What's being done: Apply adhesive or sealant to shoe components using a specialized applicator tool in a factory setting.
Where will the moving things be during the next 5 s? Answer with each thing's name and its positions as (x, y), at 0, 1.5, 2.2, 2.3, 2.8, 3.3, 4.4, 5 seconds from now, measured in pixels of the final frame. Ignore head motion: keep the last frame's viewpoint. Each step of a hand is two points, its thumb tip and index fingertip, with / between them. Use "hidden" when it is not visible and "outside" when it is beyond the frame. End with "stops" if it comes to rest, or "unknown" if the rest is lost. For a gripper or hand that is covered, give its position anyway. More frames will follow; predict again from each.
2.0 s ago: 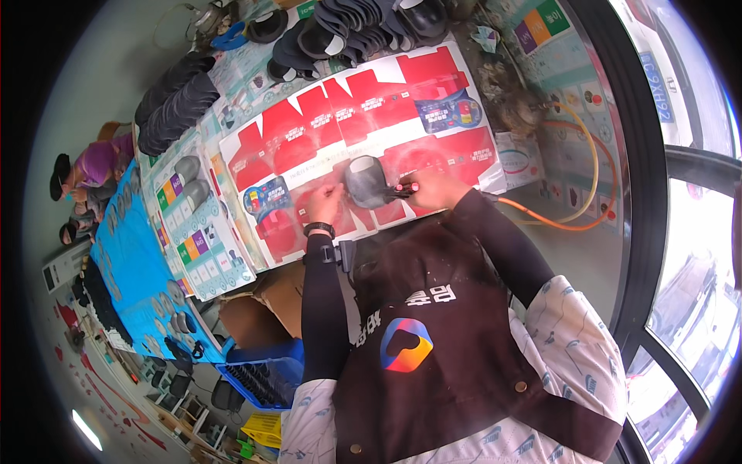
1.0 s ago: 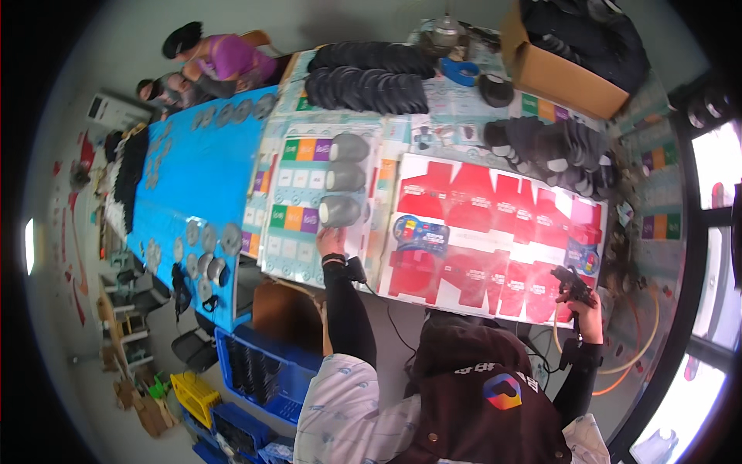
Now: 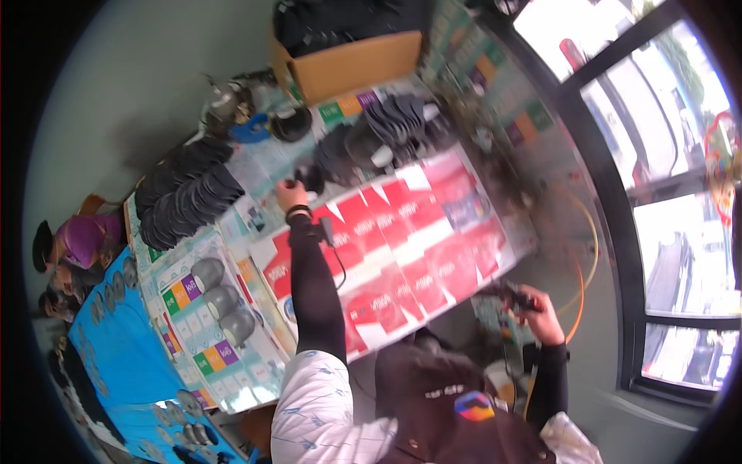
black spray gun with hoses: (510, 297) (533, 236) (532, 241) (531, 242) (473, 254) (466, 244) (469, 246) (473, 263)
black toe cap with white label: (308, 180) (493, 271) (481, 262) (464, 261) (435, 258) (438, 257) (443, 257) (448, 256)
left hand: (305, 178)/(295, 180) (453, 285)/(443, 274) (444, 281)/(432, 264) (433, 277)/(420, 262) (418, 265)/(404, 257) (409, 262)/(402, 258) stops
right hand: (521, 319)/(512, 302) (543, 249)/(531, 241) (541, 255)/(530, 244) (540, 255)/(529, 244) (485, 259)/(476, 251) (470, 246)/(466, 246) (474, 254)/(468, 251) (479, 263)/(472, 262)

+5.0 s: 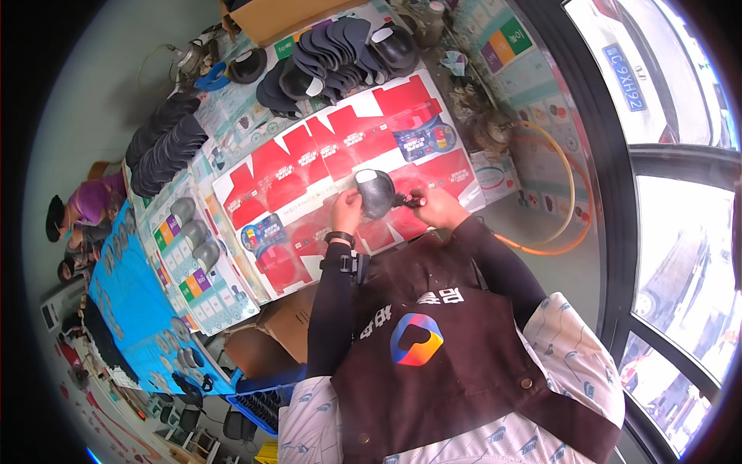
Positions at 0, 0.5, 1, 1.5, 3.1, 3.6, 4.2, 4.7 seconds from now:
black spray gun with hoses: (408, 202) (408, 205) (393, 181) (384, 187) (407, 178) (401, 201) (440, 249) (437, 229)
black toe cap with white label: (374, 194) (375, 193) (374, 193) (374, 193) (234, 292) (221, 277) stops
left hand: (358, 195)/(355, 190) (365, 196)/(354, 191) (344, 204)/(332, 199) (299, 259)/(297, 255) (242, 294)/(237, 289) (237, 289)/(236, 288) (279, 96)/(274, 88) (271, 96)/(264, 93)
right hand: (412, 202)/(409, 200) (416, 206)/(414, 200) (394, 191)/(388, 184) (395, 195)/(390, 189) (428, 198)/(412, 188) (418, 222)/(409, 208) (443, 269)/(442, 243) (442, 255)/(442, 238)

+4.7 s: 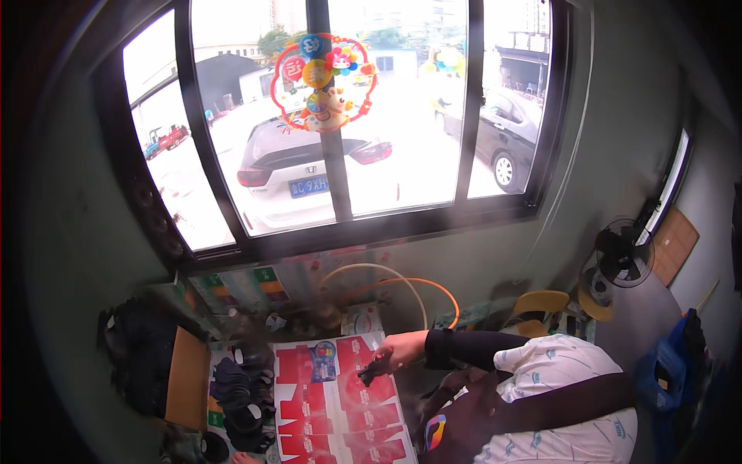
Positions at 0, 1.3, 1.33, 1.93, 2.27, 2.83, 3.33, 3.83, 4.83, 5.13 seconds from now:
black spray gun with hoses: (374, 370) (369, 361) (366, 360) (364, 352) (356, 364) (350, 375) (355, 392) (347, 388) (357, 386) (366, 390)
black toe cap with white label: hidden (332, 456) (346, 455) (416, 452) (358, 410) stops
left hand: (243, 450)/(237, 454) outside outside outside (357, 426)/(349, 430) (358, 423)/(358, 427) (360, 430)/(359, 433) stops
right hand: (394, 371)/(384, 369) (384, 357)/(376, 360) (381, 356)/(373, 358) (377, 346)/(370, 352) (370, 359)/(360, 363) (360, 372)/(351, 373) (355, 390)/(356, 391) (350, 384)/(348, 387) (359, 383)/(356, 387) (372, 384)/(363, 389)

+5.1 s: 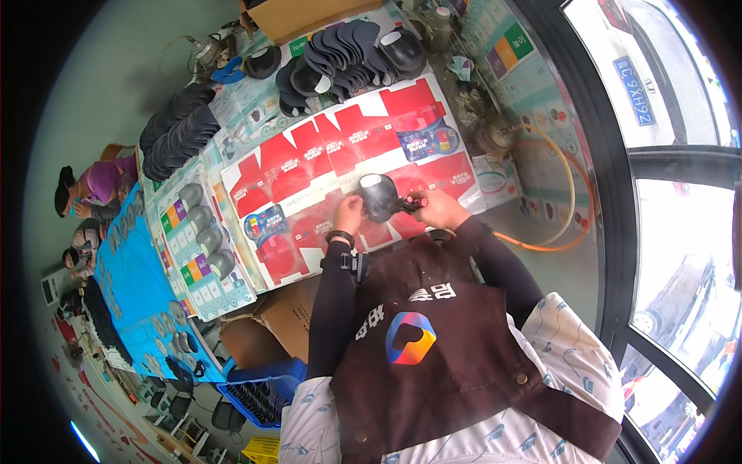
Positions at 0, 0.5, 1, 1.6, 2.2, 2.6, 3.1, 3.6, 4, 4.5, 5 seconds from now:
black spray gun with hoses: (408, 205) (416, 192) (410, 198) (396, 192) (410, 194) (462, 180) (447, 173) (393, 198) (414, 217) (437, 265) (457, 232)
black toe cap with white label: (378, 197) (381, 196) (376, 196) (377, 195) (377, 195) (383, 193) (278, 261) (233, 287) stops
black toe cap with white label: hidden hidden hidden hidden hidden hidden hidden hidden (277, 105) (297, 96) (278, 171)
left hand: (360, 197)/(361, 197) (366, 195)/(365, 196) (372, 202)/(357, 194) (313, 234)/(311, 232) (333, 210)/(333, 211) (371, 199)/(366, 201) (277, 273)/(270, 269) (256, 292)/(253, 289) (275, 186)/(270, 178) (317, 104)/(308, 105) (261, 181)/(263, 172)
right hand: (417, 211)/(409, 200) (426, 198)/(421, 193) (414, 210)/(409, 204) (403, 200)/(395, 190) (423, 205)/(414, 193) (463, 194)/(457, 184) (458, 191)/(446, 180) (402, 217)/(389, 205) (423, 237)/(414, 216) (444, 292)/(440, 271) (465, 253)/(456, 236)

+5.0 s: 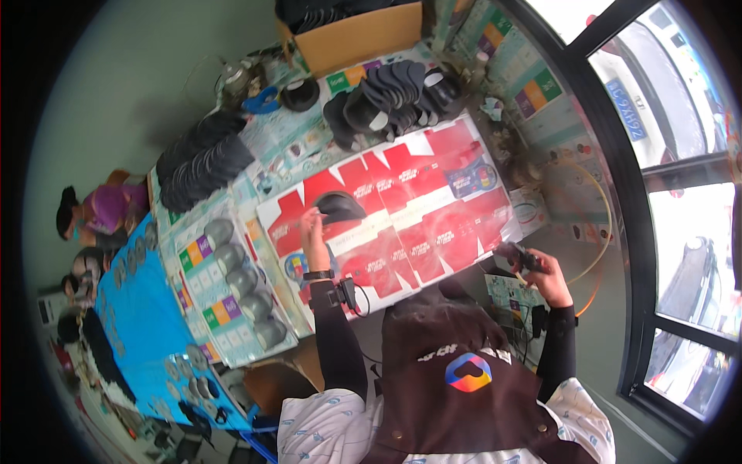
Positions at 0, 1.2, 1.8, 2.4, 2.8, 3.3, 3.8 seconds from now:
black spray gun with hoses: (518, 259) (500, 233) (498, 227) (499, 226) (497, 236) (502, 238) (502, 229)
black toe cap with white label: (339, 208) (460, 231) (469, 232) (470, 231) (468, 232) (470, 231) (475, 232)
left hand: (315, 218)/(314, 209) (441, 237)/(433, 227) (452, 237)/(443, 227) (450, 236)/(443, 227) (442, 233)/(437, 228) (445, 232)/(439, 229) (455, 234)/(444, 230)
right hand: (527, 277)/(518, 262) (503, 236)/(497, 232) (504, 231)/(500, 225) (504, 231)/(500, 226) (500, 241)/(496, 237) (505, 243)/(501, 239) (509, 236)/(504, 228)

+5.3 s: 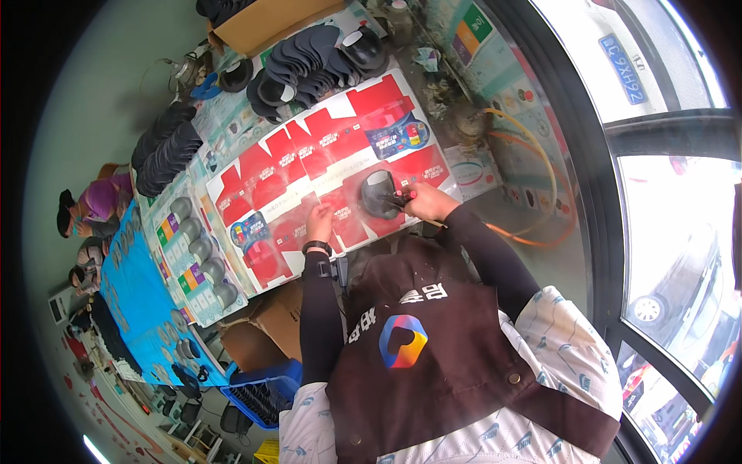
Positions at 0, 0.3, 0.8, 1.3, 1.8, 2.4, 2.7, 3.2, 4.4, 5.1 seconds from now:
black spray gun with hoses: (400, 200) (401, 194) (445, 176) (418, 168) (367, 190) (382, 213) (408, 223) (432, 187) (383, 189) (392, 205)
black toe cap with white label: (379, 194) (379, 194) (381, 196) (182, 224) (179, 226) (165, 234) stops
black toe cap with white label: hidden hidden hidden hidden hidden (260, 91) (261, 103) (227, 147) (370, 199) (371, 198)
left hand: (331, 207)/(329, 204) (336, 202)/(334, 200) (369, 196)/(366, 198) (189, 235)/(189, 233) (187, 231)/(183, 235) (262, 113)/(264, 105) (258, 120)/(258, 116) (226, 151)/(217, 145) (354, 201)/(351, 196) (355, 200)/(354, 194)
right hand: (407, 207)/(403, 201) (403, 200)/(398, 194) (441, 192)/(435, 179) (431, 184)/(419, 174) (375, 209)/(365, 183) (385, 234)/(380, 215) (410, 245)/(404, 225) (442, 206)/(433, 193) (384, 193)/(384, 188) (401, 204)/(399, 201)

